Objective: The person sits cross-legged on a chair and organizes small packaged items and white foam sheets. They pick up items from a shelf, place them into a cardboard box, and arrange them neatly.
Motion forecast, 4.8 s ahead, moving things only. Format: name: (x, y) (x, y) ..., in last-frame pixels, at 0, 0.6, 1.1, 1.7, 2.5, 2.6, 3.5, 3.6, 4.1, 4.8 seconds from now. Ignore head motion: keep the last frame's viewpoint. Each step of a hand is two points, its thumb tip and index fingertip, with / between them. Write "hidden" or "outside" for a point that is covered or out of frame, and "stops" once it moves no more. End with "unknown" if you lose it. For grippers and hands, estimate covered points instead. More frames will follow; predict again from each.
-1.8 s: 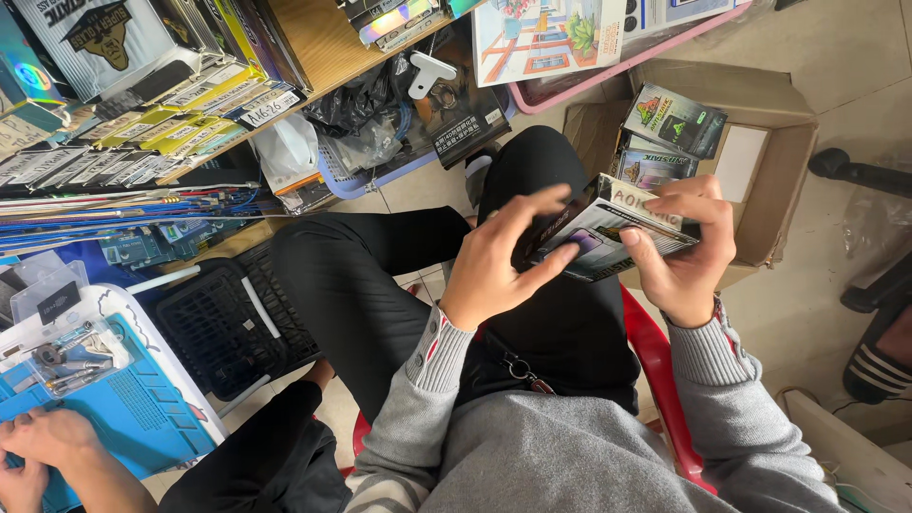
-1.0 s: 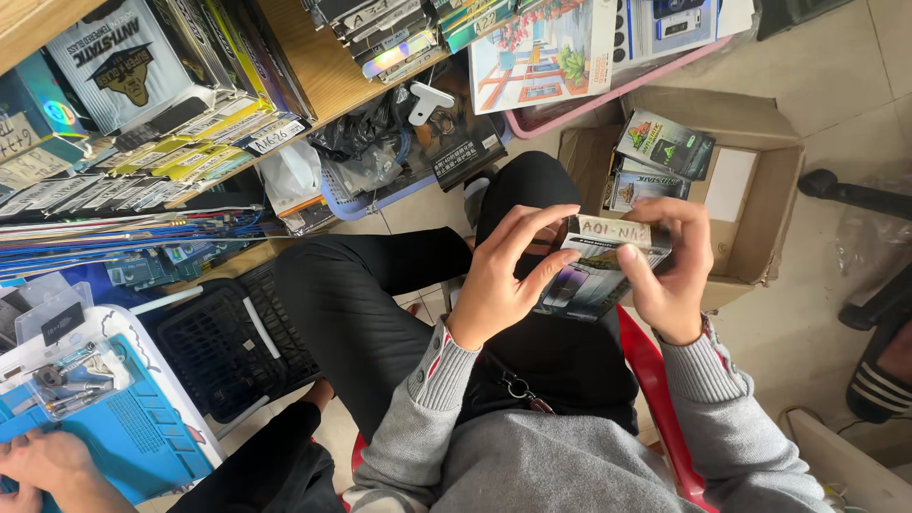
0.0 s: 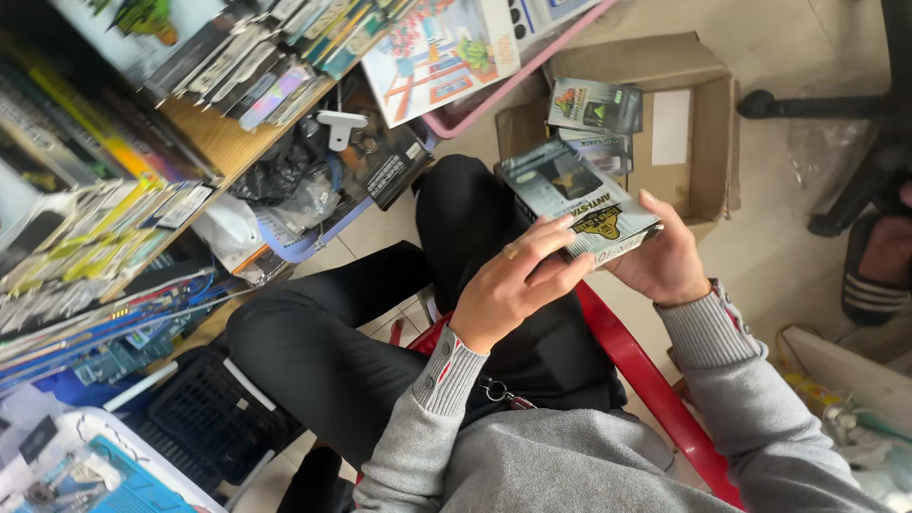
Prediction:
stack of screen protector packs with handwritten labels: (581, 204) (648, 187) (597, 160) (597, 158) (613, 171) (624, 184) (622, 192) (624, 187) (670, 155) (431, 272)
left hand: (566, 254)/(598, 253) (560, 220)/(568, 186) (553, 219)/(563, 191) (547, 214)/(560, 189) (544, 212)/(561, 185) (544, 214)/(562, 186) (537, 222)/(560, 185) (536, 220)/(558, 183) (552, 234)/(561, 208) (442, 347)/(385, 302)
right hand: (645, 191)/(581, 199) (648, 199)/(642, 209) (591, 175)/(593, 194) (594, 144)/(593, 178) (607, 150)/(606, 176) (613, 160)/(618, 185) (605, 187)/(656, 210) (609, 177)/(652, 207) (687, 135)/(663, 142) (440, 243)/(429, 245)

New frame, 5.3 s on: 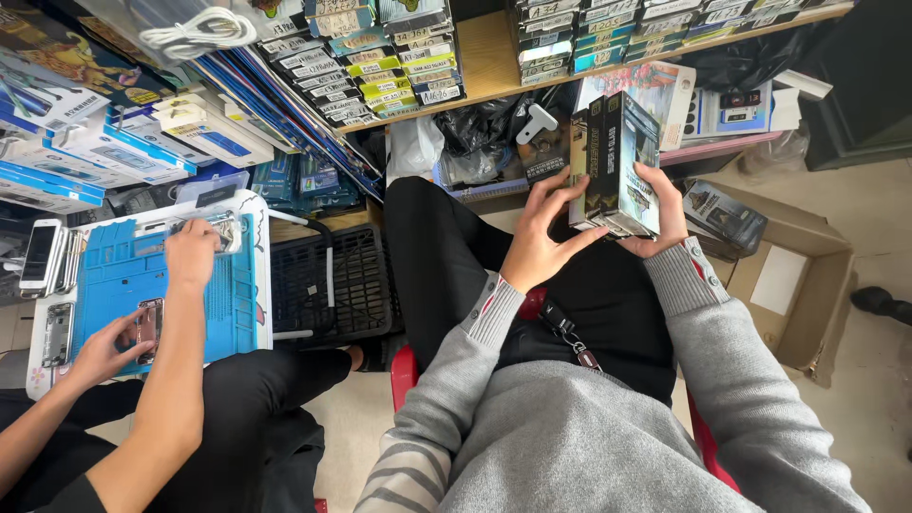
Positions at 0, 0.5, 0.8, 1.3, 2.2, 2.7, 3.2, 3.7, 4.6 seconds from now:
stack of screen protector packs with handwritten labels: (616, 164) (604, 179) (596, 182) (648, 158) (601, 170) (602, 168) (599, 168) (568, 178) (607, 174)
left hand: (603, 231)/(585, 180) (581, 205)/(569, 172) (565, 193)/(552, 168) (520, 193)/(496, 165) (530, 187)/(501, 177) (567, 204)/(537, 193) (530, 187)/(503, 187) (519, 200)/(507, 200) (503, 180)/(531, 164)
right hand: (646, 162)/(619, 174) (627, 188)/(614, 183) (608, 181)/(593, 182) (672, 152)/(650, 149) (636, 159)/(610, 157) (631, 156)/(593, 152) (587, 177)/(609, 153) (572, 194)/(645, 122) (644, 155)/(641, 150)

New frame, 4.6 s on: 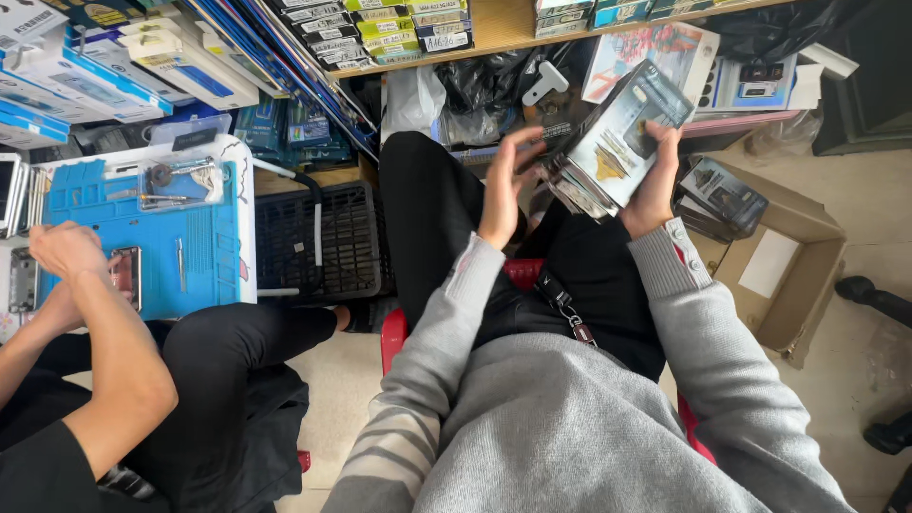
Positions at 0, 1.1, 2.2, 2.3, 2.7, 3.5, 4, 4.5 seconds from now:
stack of screen protector packs with handwritten labels: (616, 143) (518, 102) (494, 49) (498, 50) (499, 35) (507, 10) outside outside
left hand: (509, 141)/(539, 126) (469, 127)/(484, 99) (453, 87)/(466, 66) (458, 83)/(467, 65) (461, 75)/(468, 48) (504, 69)/(480, 36) (490, 45)/(474, 32) (500, 66)/(492, 58)
right hand: (657, 125)/(654, 119) (516, 76)/(527, 70) (510, 36)/(526, 32) (512, 30)/(528, 30) (537, 66)/(532, 63) (519, 62)/(520, 56) (510, 55)/(526, 59) (501, 56)/(511, 55)

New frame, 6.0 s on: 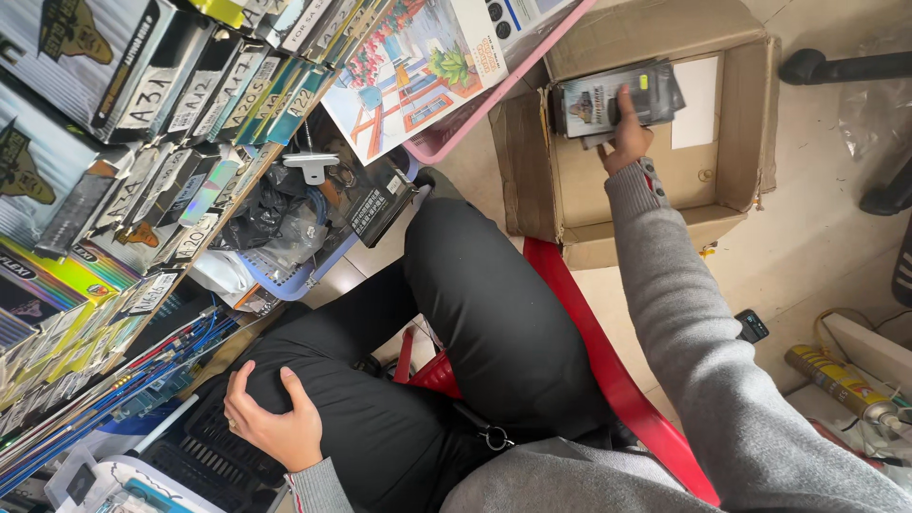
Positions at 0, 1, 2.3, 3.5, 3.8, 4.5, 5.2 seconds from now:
stack of anti-static screen protector packs: (617, 101) (615, 90) (636, 168) (413, 389) (353, 395) (321, 371) (289, 352)
left hand: (281, 372)/(252, 365) (280, 371)/(253, 365) (283, 373)/(254, 366) (342, 333)/(346, 310) (252, 368)/(269, 347) (257, 344)/(252, 320) (322, 426)/(268, 379)
right hand: (623, 85)/(629, 114) (613, 74)/(600, 86) (615, 181)/(661, 169) (403, 382)/(425, 326) (347, 375)/(373, 321) (299, 360)/(324, 330) (311, 304)/(322, 295)

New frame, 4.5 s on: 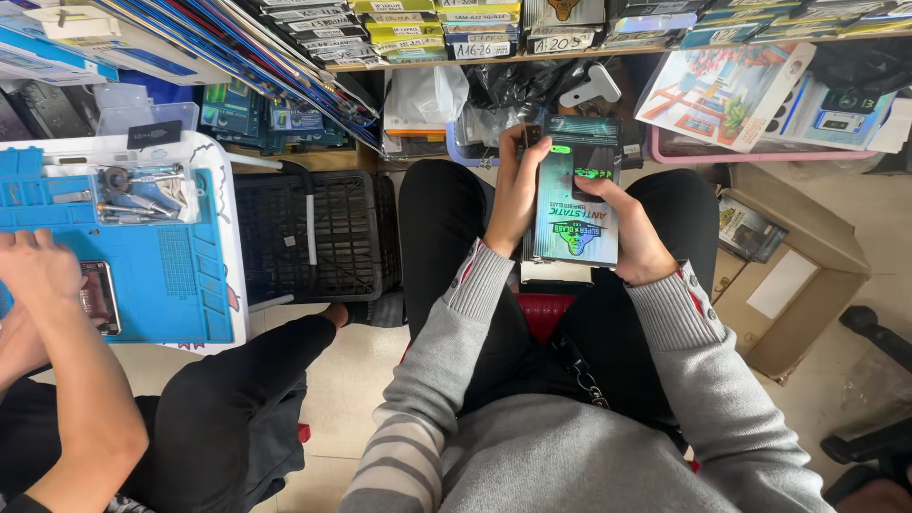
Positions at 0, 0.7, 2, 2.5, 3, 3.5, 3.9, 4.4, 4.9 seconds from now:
stack of anti-static screen protector packs: (574, 200) (607, 160) (582, 169) (573, 183) (460, 197) (420, 214) (485, 194) (573, 111) (577, 78)
left hand: (544, 143)/(535, 129) (561, 233)/(532, 172) (525, 216)/(521, 189) (527, 216)/(512, 177) (470, 253)/(414, 182) (414, 270)/(362, 198) (462, 249)/(422, 170) (553, 216)/(510, 109) (560, 166)/(519, 78)
right hand: (574, 178)/(567, 182) (623, 150)/(600, 157) (614, 158)/(585, 163) (580, 176)/(583, 171) (456, 259)/(513, 148) (427, 260)/(457, 167) (471, 194)/(501, 171) (584, 75)/(565, 80) (584, 34)/(575, 42)

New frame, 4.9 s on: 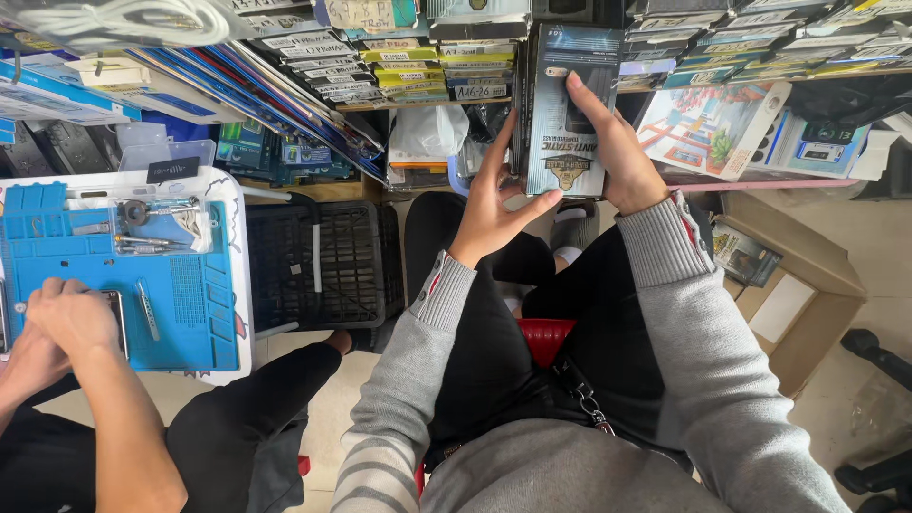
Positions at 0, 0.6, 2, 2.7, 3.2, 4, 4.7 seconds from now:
stack of anti-static screen protector packs: (567, 114) (568, 73) (573, 20) stops
small stack of screen protector packs: (744, 256) (744, 256) (744, 256) (744, 256) (744, 256) (751, 247) (775, 266)
left hand: (555, 193)/(514, 114) (556, 130)/(517, 82) (570, 123)/(564, 97) (509, 239)/(499, 219) (495, 238)/(487, 220) stops
right hand: (571, 77)/(565, 82) (638, 99)/(604, 100) (780, 230)/(766, 229) (708, 289)/(687, 291) (736, 254)/(713, 254) (738, 251)/(714, 258) (773, 275)/(740, 276)

